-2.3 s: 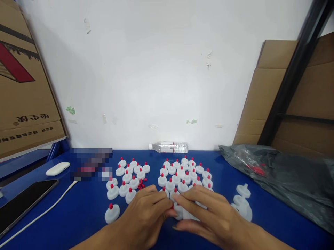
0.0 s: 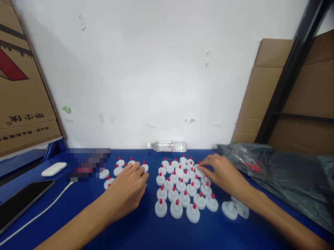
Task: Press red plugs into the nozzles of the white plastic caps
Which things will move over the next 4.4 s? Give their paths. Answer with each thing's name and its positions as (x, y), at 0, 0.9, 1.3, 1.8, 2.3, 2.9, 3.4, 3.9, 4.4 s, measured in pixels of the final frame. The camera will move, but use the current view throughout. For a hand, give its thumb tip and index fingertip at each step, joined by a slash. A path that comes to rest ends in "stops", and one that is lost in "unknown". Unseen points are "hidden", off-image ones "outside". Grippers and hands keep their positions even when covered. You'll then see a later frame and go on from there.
white plastic nozzle cap: hidden hidden hidden (242, 189) (218, 159) (189, 185) (188, 201) (182, 212) (184, 210)
small red plug: hidden hidden hidden hidden (156, 183) (161, 188) (162, 198) (169, 210) hidden
left hand: (144, 181)/(143, 186) (147, 185)/(147, 190) (150, 186)/(150, 191) (152, 183)/(152, 189) (158, 181)/(155, 186) (165, 190)/(156, 191) (167, 196)/(161, 202) (175, 210)/(168, 214) (174, 208)/(170, 209)
right hand: (200, 166)/(199, 167) (201, 167)/(201, 169) (205, 158)/(205, 160) (235, 180)/(240, 181) (215, 158)/(215, 156) (190, 190)/(183, 176) (184, 210)/(186, 199) (175, 234)/(181, 210) (174, 226)/(181, 207)

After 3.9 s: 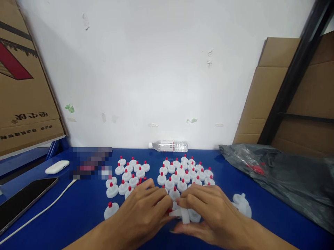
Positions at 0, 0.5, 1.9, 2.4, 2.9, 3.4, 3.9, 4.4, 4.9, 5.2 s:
white plastic nozzle cap: (184, 212) (185, 210) (182, 203) (216, 152) (207, 165) stops
white plastic nozzle cap: (240, 199) (240, 199) (240, 199) (240, 199) (240, 199) (238, 198) (233, 183) (224, 164) (198, 174) (186, 197)
small red plug: (170, 210) hidden hidden (211, 150) (209, 156) (207, 161) stops
left hand: (177, 210)/(170, 213) (176, 208)/(171, 209) (170, 208)/(173, 216) (140, 175)/(142, 181) (144, 180)/(142, 184) (144, 180)/(145, 183) (148, 179)/(151, 183) (149, 173)/(155, 174) (160, 189)/(171, 185) (165, 198)/(178, 196)
right hand: (177, 233)/(183, 210) (175, 226)/(183, 207) (180, 210)/(178, 198) (211, 151)/(214, 152) (209, 157)/(211, 164) (239, 202)/(231, 191) (229, 186)/(227, 178) (220, 163)/(223, 163) (197, 181)/(191, 170) (184, 211)/(180, 192)

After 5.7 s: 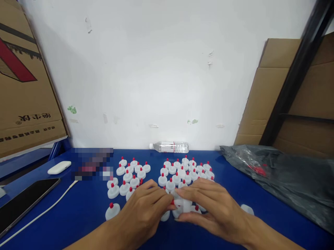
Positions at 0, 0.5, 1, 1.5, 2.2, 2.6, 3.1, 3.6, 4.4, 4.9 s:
white plastic nozzle cap: (183, 204) (199, 168) (225, 173) (226, 183) stops
white plastic nozzle cap: (247, 210) (247, 210) (247, 210) (247, 210) (235, 199) (218, 150) (202, 163) (203, 159) (185, 198) (186, 199)
small red plug: (173, 202) (190, 171) (209, 174) (228, 177) stops
left hand: (171, 202)/(174, 210) (154, 177)/(163, 175) (139, 174)/(142, 179) (141, 184)/(138, 190) (133, 185)/(137, 189) (130, 188)/(137, 191) (137, 186)/(143, 191) (144, 181)/(147, 187) (159, 193)/(173, 187) (156, 195)/(177, 193)
right hand: (182, 221)/(178, 195) (198, 171)/(194, 169) (222, 168)/(224, 170) (226, 175)/(234, 177) (242, 199)/(239, 202) (221, 152)/(217, 150) (208, 164)/(202, 161) (210, 160)/(201, 155) (199, 191)/(179, 189) (200, 192)/(179, 188)

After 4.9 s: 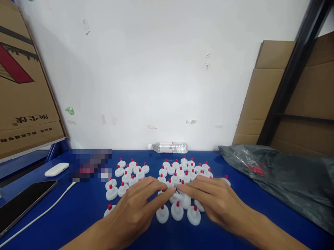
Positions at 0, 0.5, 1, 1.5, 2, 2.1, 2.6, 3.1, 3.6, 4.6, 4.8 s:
white plastic nozzle cap: (184, 199) (183, 204) (182, 205) (177, 204) (212, 159) (215, 159) (217, 173) hidden hidden hidden hidden
white plastic nozzle cap: (230, 213) (230, 213) (230, 213) (230, 213) (230, 213) (230, 213) (230, 213) (230, 213) (230, 213) (203, 170) (190, 177)
small red plug: hidden hidden hidden (170, 203) (206, 158) (210, 157) hidden hidden hidden hidden (218, 168)
left hand: (155, 195)/(175, 193) (163, 205)/(178, 203) (164, 201)/(175, 198) (165, 201)/(167, 216) (151, 177)/(157, 179) (150, 175)/(154, 178) (148, 173)/(146, 181) (138, 175)/(137, 185) (138, 186)/(138, 193) (157, 184)/(162, 184) (160, 194)/(169, 193)
right hand: (198, 192)/(178, 188) (194, 197)/(176, 193) (184, 216)/(174, 191) (182, 211)/(169, 192) (209, 159)/(208, 158) (211, 157)/(213, 158) (216, 166)/(219, 170) (201, 170)/(196, 172) (217, 184)/(219, 190) (201, 172)/(196, 168) (195, 183)/(184, 175)

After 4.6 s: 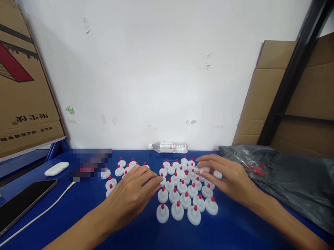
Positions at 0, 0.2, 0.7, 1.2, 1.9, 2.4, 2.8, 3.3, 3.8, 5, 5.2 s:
white plastic nozzle cap: (204, 170) (190, 177) (185, 199) (183, 203) (189, 175) (185, 171) (197, 160) (210, 156) (216, 160) hidden hidden
small red plug: hidden hidden hidden (170, 201) (178, 177) (181, 168) (196, 153) (211, 151) (217, 154) hidden hidden
left hand: (157, 184)/(163, 184) (161, 194)/(170, 193) (162, 200)/(177, 197) (169, 201)/(175, 203) (155, 185)/(164, 186) (151, 191)/(149, 198) (150, 191)/(149, 197) (154, 187)/(152, 194) (152, 187)/(150, 194) (132, 180)/(135, 188) (134, 181)/(135, 189)
right hand: (202, 172)/(197, 168) (196, 183)/(185, 175) (185, 212)/(179, 192) (186, 214)/(177, 203) (193, 182)/(184, 179) (188, 183)/(178, 172) (200, 161)/(194, 158) (210, 153)/(207, 149) (217, 156)/(216, 156) (181, 171)/(177, 176) (181, 170)/(179, 179)

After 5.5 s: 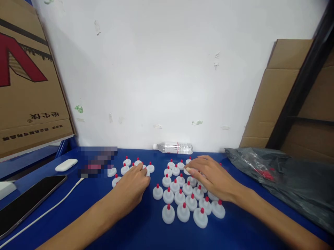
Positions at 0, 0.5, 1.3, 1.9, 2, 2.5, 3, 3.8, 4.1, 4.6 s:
white plastic nozzle cap: (188, 171) (195, 178) (187, 193) (184, 194) (183, 194) (190, 167) (188, 168) (192, 166) (186, 171) (184, 174)
small red plug: hidden (150, 164) (172, 188) (171, 188) (172, 189) (183, 162) hidden hidden hidden hidden
left hand: (143, 181)/(144, 188) (151, 166)/(152, 167) (170, 186)/(179, 186) (168, 186)/(172, 194) (166, 187)/(170, 199) (146, 171)/(148, 177) (144, 178)/(144, 182) (141, 179)/(150, 179) (140, 181)/(152, 180) (149, 183)/(149, 188)
right hand: (188, 170)/(186, 175) (192, 181)/(182, 171) (185, 199)/(176, 184) (185, 196)/(175, 185) (184, 197)/(175, 187) (193, 171)/(182, 167) (194, 167)/(186, 171) (191, 166)/(189, 164) (190, 171)/(185, 168) (188, 176)/(182, 170)

